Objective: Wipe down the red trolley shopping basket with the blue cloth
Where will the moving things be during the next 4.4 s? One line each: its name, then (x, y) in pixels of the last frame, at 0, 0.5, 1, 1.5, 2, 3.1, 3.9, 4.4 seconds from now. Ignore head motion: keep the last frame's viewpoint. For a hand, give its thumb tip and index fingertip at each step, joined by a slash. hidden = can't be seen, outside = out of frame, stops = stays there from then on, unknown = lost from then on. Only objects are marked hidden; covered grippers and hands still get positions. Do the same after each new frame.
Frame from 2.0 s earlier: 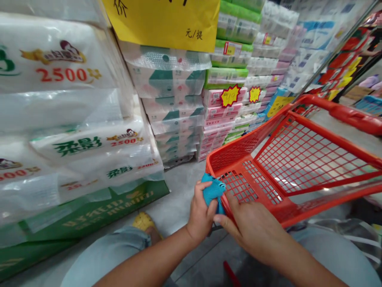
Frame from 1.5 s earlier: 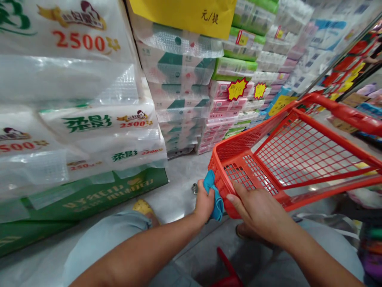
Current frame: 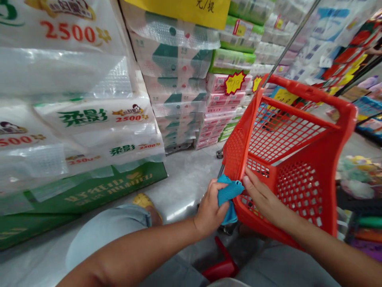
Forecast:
red shopping trolley: (286, 163) (274, 153) (271, 152) (262, 154) (259, 159) hidden (235, 162) (239, 177)
blue cloth: (229, 195) (217, 187) (218, 185) (231, 197) (238, 226) (232, 184) (238, 189) (233, 182)
left hand: (225, 201)/(227, 188) (221, 179)/(221, 169) (223, 183)/(218, 176) (228, 210)/(233, 200) (229, 225)/(234, 217) (222, 189)/(227, 177) (225, 189)/(230, 178) (225, 186)/(228, 176)
right hand: (243, 176)/(233, 168) (235, 162)/(237, 163) (233, 163)/(231, 158) (235, 175)/(233, 158) (235, 177)/(231, 156) unknown

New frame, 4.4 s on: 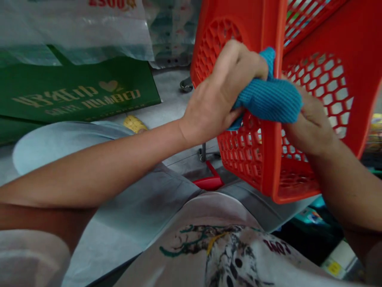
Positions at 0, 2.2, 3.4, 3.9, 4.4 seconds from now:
red shopping trolley: (289, 84) (295, 71) (300, 98) (311, 88) (320, 81)
blue cloth: (267, 96) outside (211, 107) (206, 113) (201, 106)
left hand: (249, 102)/(260, 85) outside (204, 114)/(205, 96) (202, 118)/(202, 103) (199, 108)/(200, 94)
right hand: (279, 102)/(248, 84) (239, 160)/(233, 116) (244, 149)/(241, 109) (247, 147)/(246, 102) (248, 137)/(249, 90)

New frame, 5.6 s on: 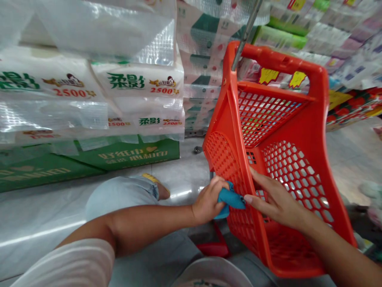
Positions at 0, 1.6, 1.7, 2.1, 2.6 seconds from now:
red shopping trolley: (272, 159) hidden (281, 157) (282, 147) (277, 146)
blue cloth: (230, 200) (238, 156) (239, 164) (221, 136) (223, 164)
left hand: (224, 208)/(230, 199) (228, 153)/(235, 147) (231, 163)/(237, 157) (216, 143)/(218, 125) (218, 167)/(222, 163)

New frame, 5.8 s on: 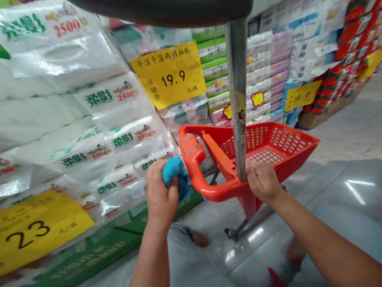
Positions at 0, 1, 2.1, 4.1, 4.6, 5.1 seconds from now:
red shopping trolley: (248, 155) (246, 158) (249, 159) hidden hidden (272, 173)
blue cloth: (178, 175) (209, 181) (221, 166) (229, 183) (251, 193) (243, 178)
left hand: (176, 179)/(176, 165) (187, 170)/(203, 164) (204, 171)/(214, 159) (221, 182)/(235, 173) (235, 192)/(243, 179) (236, 189)/(236, 171)
right hand: (242, 164)/(246, 181) (263, 172)/(262, 190) (342, 200)/(311, 187) unknown

